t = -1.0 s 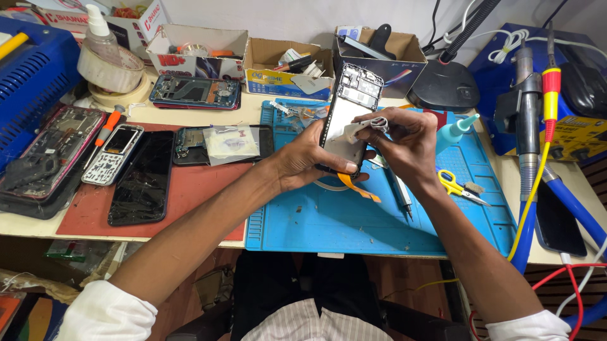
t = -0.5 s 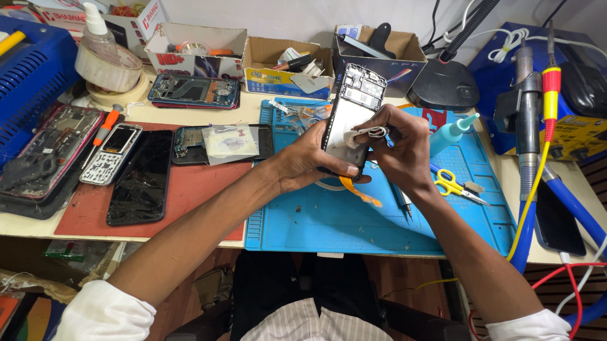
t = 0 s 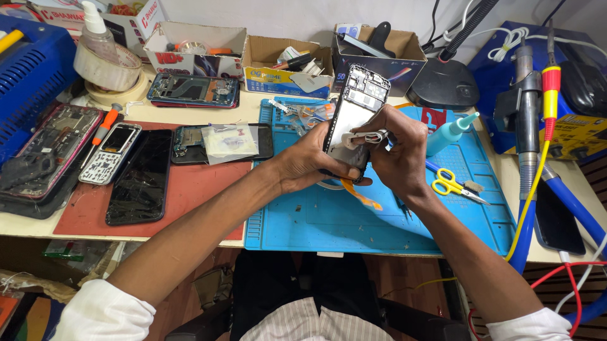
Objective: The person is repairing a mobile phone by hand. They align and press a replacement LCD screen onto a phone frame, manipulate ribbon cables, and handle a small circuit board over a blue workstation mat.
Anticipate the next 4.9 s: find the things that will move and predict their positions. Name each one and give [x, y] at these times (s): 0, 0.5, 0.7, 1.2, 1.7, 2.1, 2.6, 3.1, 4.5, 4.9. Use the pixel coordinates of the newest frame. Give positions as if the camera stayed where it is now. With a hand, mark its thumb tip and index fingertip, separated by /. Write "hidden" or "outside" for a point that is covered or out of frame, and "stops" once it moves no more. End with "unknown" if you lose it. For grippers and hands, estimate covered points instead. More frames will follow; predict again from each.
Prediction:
phone frame with orange ribbon cable: [355, 122] [358, 124] [359, 124] [362, 127] [363, 129] [363, 132] [353, 120] [353, 116] [346, 109] [341, 107]
rolled-up white glue tube: [366, 138] [369, 136] [371, 135] [377, 129] [384, 124] [393, 120] [407, 104] [403, 105] [392, 117] [387, 121]
left hand: [357, 174]/[367, 128] [357, 176]/[368, 130] [357, 177]/[370, 135] [358, 182]/[373, 136] [358, 185]/[374, 139] [358, 189]/[375, 141] [358, 172]/[373, 122] [357, 169]/[372, 113] [355, 160]/[364, 112] [354, 157]/[362, 106]
right hand: [370, 140]/[359, 131] [374, 137]/[366, 128] [376, 136]/[369, 127] [382, 130]/[374, 124] [394, 127]/[383, 119] [404, 127]/[392, 117] [402, 103]/[406, 103] [407, 109]/[406, 106] [395, 114]/[396, 114] [389, 117]/[390, 117]

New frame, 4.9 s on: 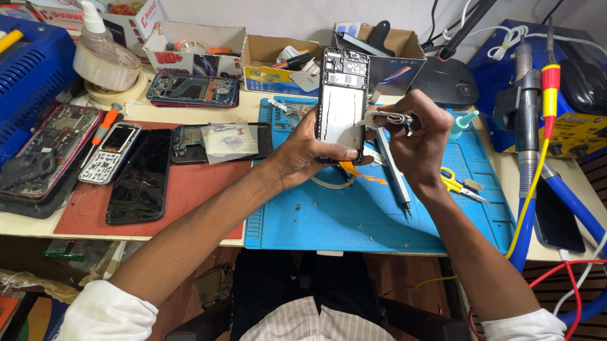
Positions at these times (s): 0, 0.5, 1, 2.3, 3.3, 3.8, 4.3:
phone frame with orange ribbon cable: [341, 105] [337, 102] [334, 99] [335, 97] [309, 74] [323, 87] [308, 78]
rolled-up white glue tube: [388, 119] [382, 122] [380, 122] [398, 92] [385, 131] [371, 146] [371, 146]
left hand: [354, 156]/[363, 105] [352, 152]/[362, 101] [349, 148]/[355, 98] [348, 148]/[356, 96] [331, 127]/[327, 84] [334, 133]/[337, 88] [323, 126]/[321, 79]
right hand: [389, 116]/[391, 116] [387, 120]/[385, 116] [385, 123]/[382, 118] [398, 100]/[411, 75] [383, 103]/[375, 92] [368, 124]/[364, 121] [377, 113]/[368, 102]

